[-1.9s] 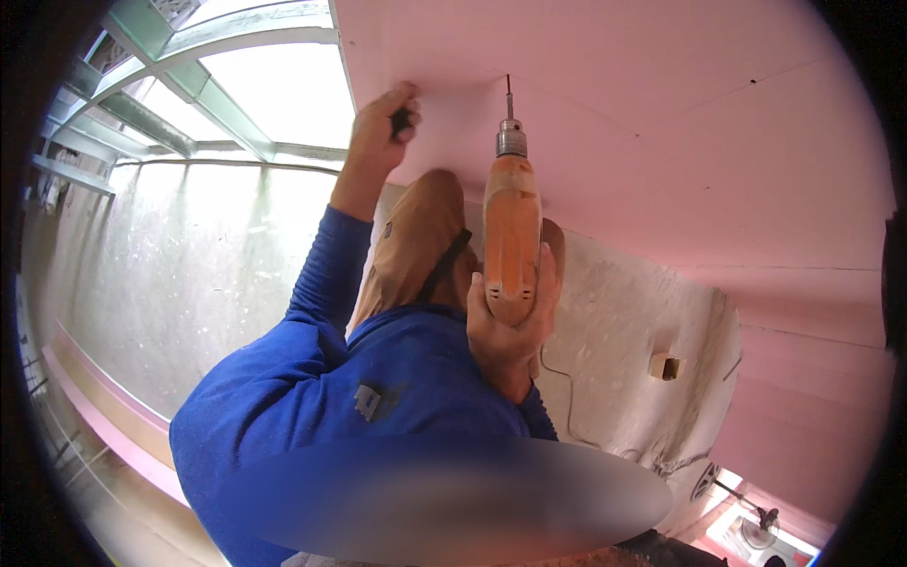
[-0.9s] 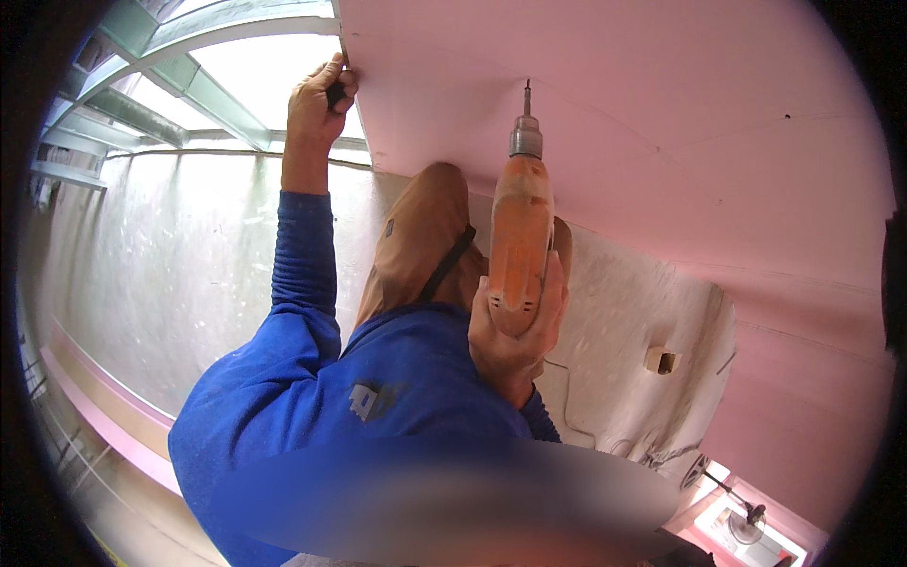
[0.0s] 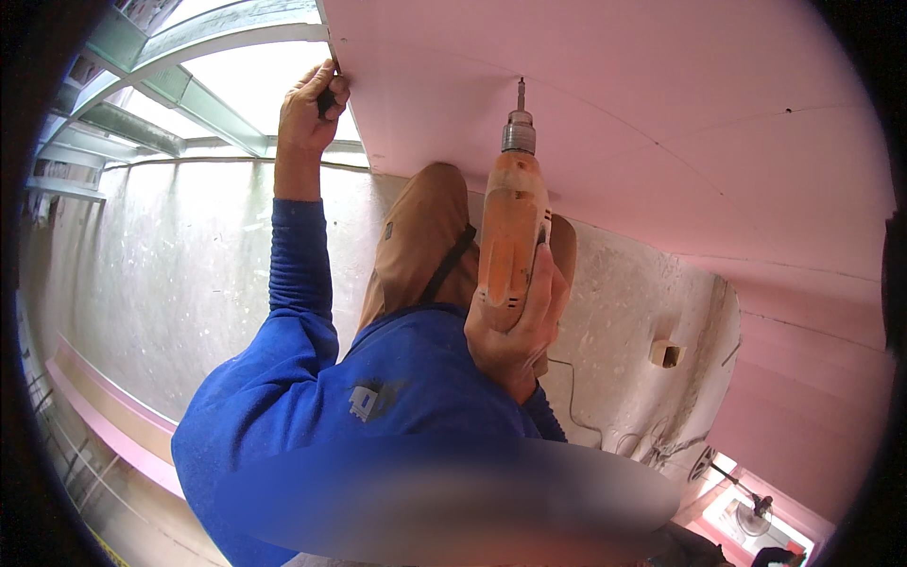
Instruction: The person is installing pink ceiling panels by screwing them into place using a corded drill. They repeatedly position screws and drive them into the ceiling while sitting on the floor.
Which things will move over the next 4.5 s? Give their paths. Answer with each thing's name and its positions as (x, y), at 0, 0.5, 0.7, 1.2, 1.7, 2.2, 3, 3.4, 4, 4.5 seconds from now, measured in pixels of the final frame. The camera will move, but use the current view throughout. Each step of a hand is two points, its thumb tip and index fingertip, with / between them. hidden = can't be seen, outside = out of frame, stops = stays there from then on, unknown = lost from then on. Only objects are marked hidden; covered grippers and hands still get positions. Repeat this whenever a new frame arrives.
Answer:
orange corded drill: (513, 227) (512, 217) (510, 215) (506, 213) (504, 206) (500, 201) (527, 212) (568, 268) (581, 299) (578, 304)
handful of black screws: (326, 101) (326, 100) (327, 99) (328, 97) (328, 95) (327, 90) (397, 181) (477, 120) (500, 186) (521, 200)
black screw: (522, 79) (522, 77) (522, 76) (522, 74) (520, 74) (517, 69) (512, 64) stops
left hand: (324, 65)/(341, 63) (325, 64)/(341, 63) (325, 63)/(341, 63) (327, 61)/(342, 60) (327, 58)/(344, 57) (326, 57)/(339, 54) (400, 145)/(405, 155) (488, 70)/(487, 94) (515, 161)/(516, 167) (534, 179)/(541, 183)
right hand: (493, 272)/(547, 242) (491, 269)/(546, 237) (491, 265)/(543, 232) (481, 259)/(534, 223) (486, 260)/(532, 217) (479, 252)/(524, 207) (495, 262)/(554, 221) (539, 308)/(584, 272) (559, 335)/(586, 307) (556, 342)/(579, 313)

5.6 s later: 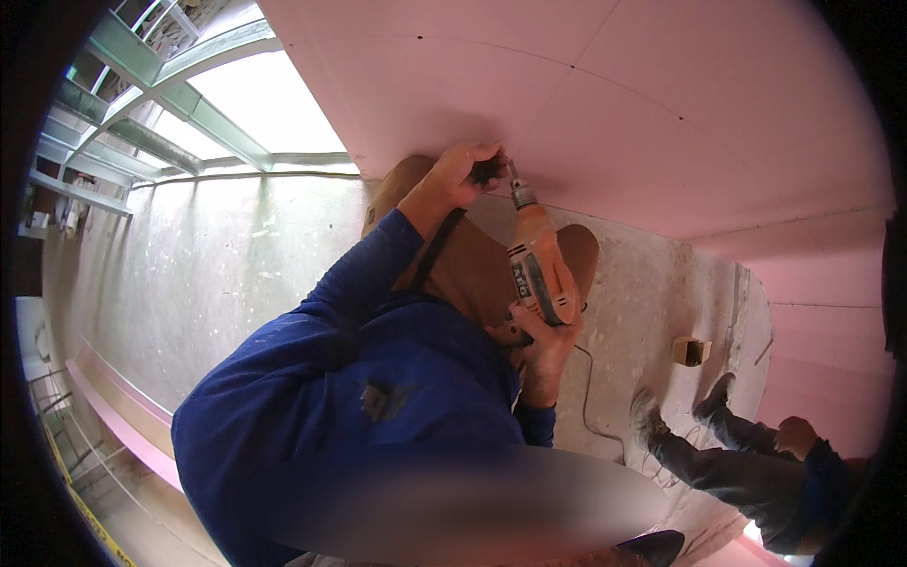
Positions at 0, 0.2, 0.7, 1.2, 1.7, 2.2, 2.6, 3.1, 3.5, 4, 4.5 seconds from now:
orange corded drill: (541, 265) (539, 264) (542, 266) (544, 267) (546, 266) (542, 257) (529, 243) (526, 243) (522, 241) stops
handful of black screws: (488, 170) (490, 167) (501, 171) (508, 171) (513, 175) (518, 171) (519, 163) (517, 162) (507, 165) (478, 153) (478, 155)
black screw: hidden (508, 145) (514, 152) (519, 155) (525, 157) (529, 149) (529, 137) stops
left hand: (494, 142)/(501, 150) (500, 137)/(508, 144) (510, 139)/(515, 147) (517, 137)/(521, 147) (523, 140)/(530, 149) (529, 139)/(535, 148) (532, 136)/(537, 144) (529, 139)/(534, 146) (519, 140)/(522, 146) (490, 125)/(494, 134) (491, 127)/(494, 135)
right hand: (518, 307)/(551, 270) (516, 307)/(549, 270) (517, 308)/(551, 273) (518, 308)/(555, 270) (522, 305)/(556, 274) (518, 290)/(553, 261) (505, 266)/(534, 248) (501, 263)/(529, 245) (502, 259)/(524, 243) (496, 261)/(515, 249) (494, 258)/(520, 244)

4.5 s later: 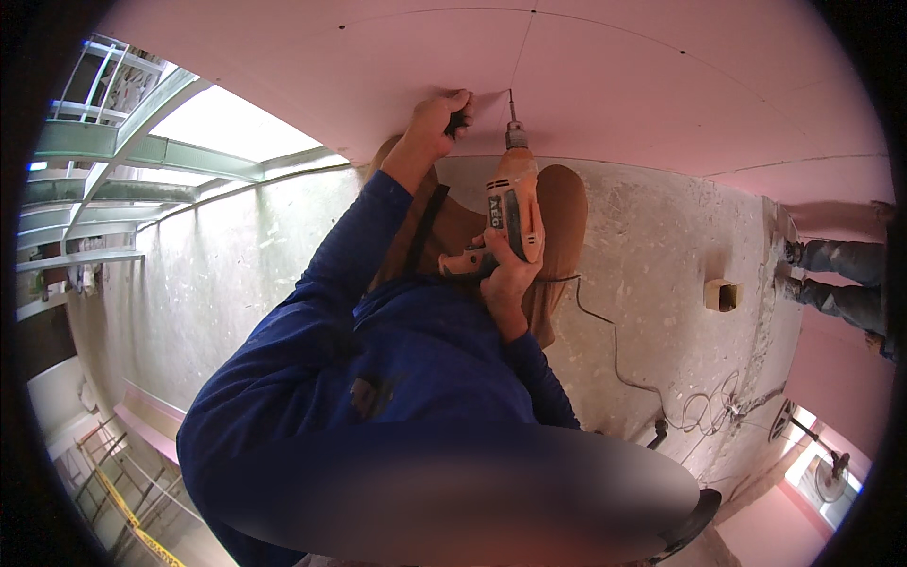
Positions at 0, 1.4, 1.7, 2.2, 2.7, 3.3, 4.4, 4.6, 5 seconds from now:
orange corded drill: (513, 208) (516, 207) (517, 208) (516, 196) (524, 207) (535, 223) (525, 217) stops
handful of black screws: (458, 122) (458, 129) (459, 130) (455, 129) (451, 129) (478, 158) (487, 142) stops
left hand: (465, 90)/(471, 96) (467, 95)/(469, 102) (467, 96)/(469, 102) (469, 98)/(476, 106) (461, 105)/(472, 109) (487, 138)/(491, 144) (490, 117)/(494, 123) stops
right hand: (490, 232)/(518, 211) (490, 233)/(524, 206) (491, 232)/(525, 205) (485, 223)/(527, 192) (506, 234)/(530, 207) (524, 247)/(547, 212) (517, 242)/(536, 205) stops

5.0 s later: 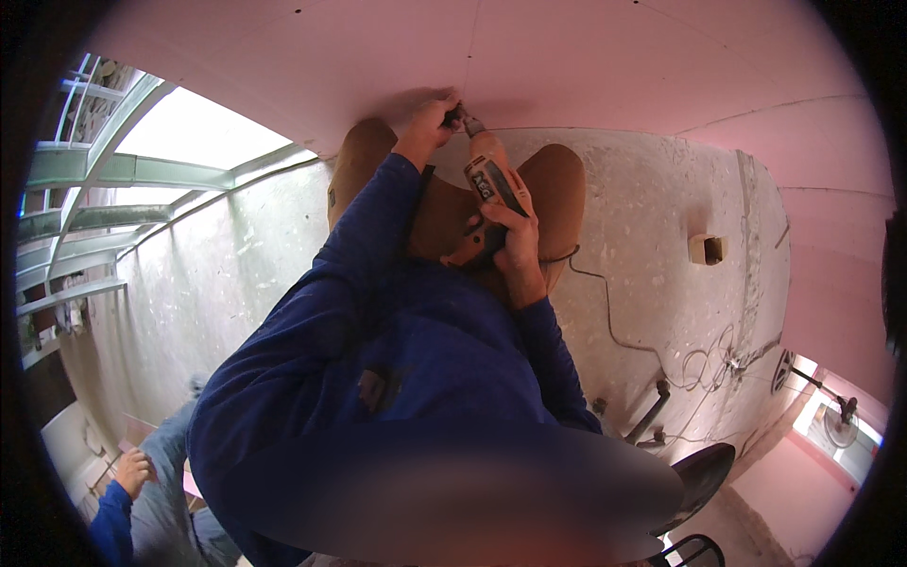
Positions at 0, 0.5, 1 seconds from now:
right hand: (490, 209)/(503, 169) (485, 197)/(496, 170) (475, 196)/(483, 177)

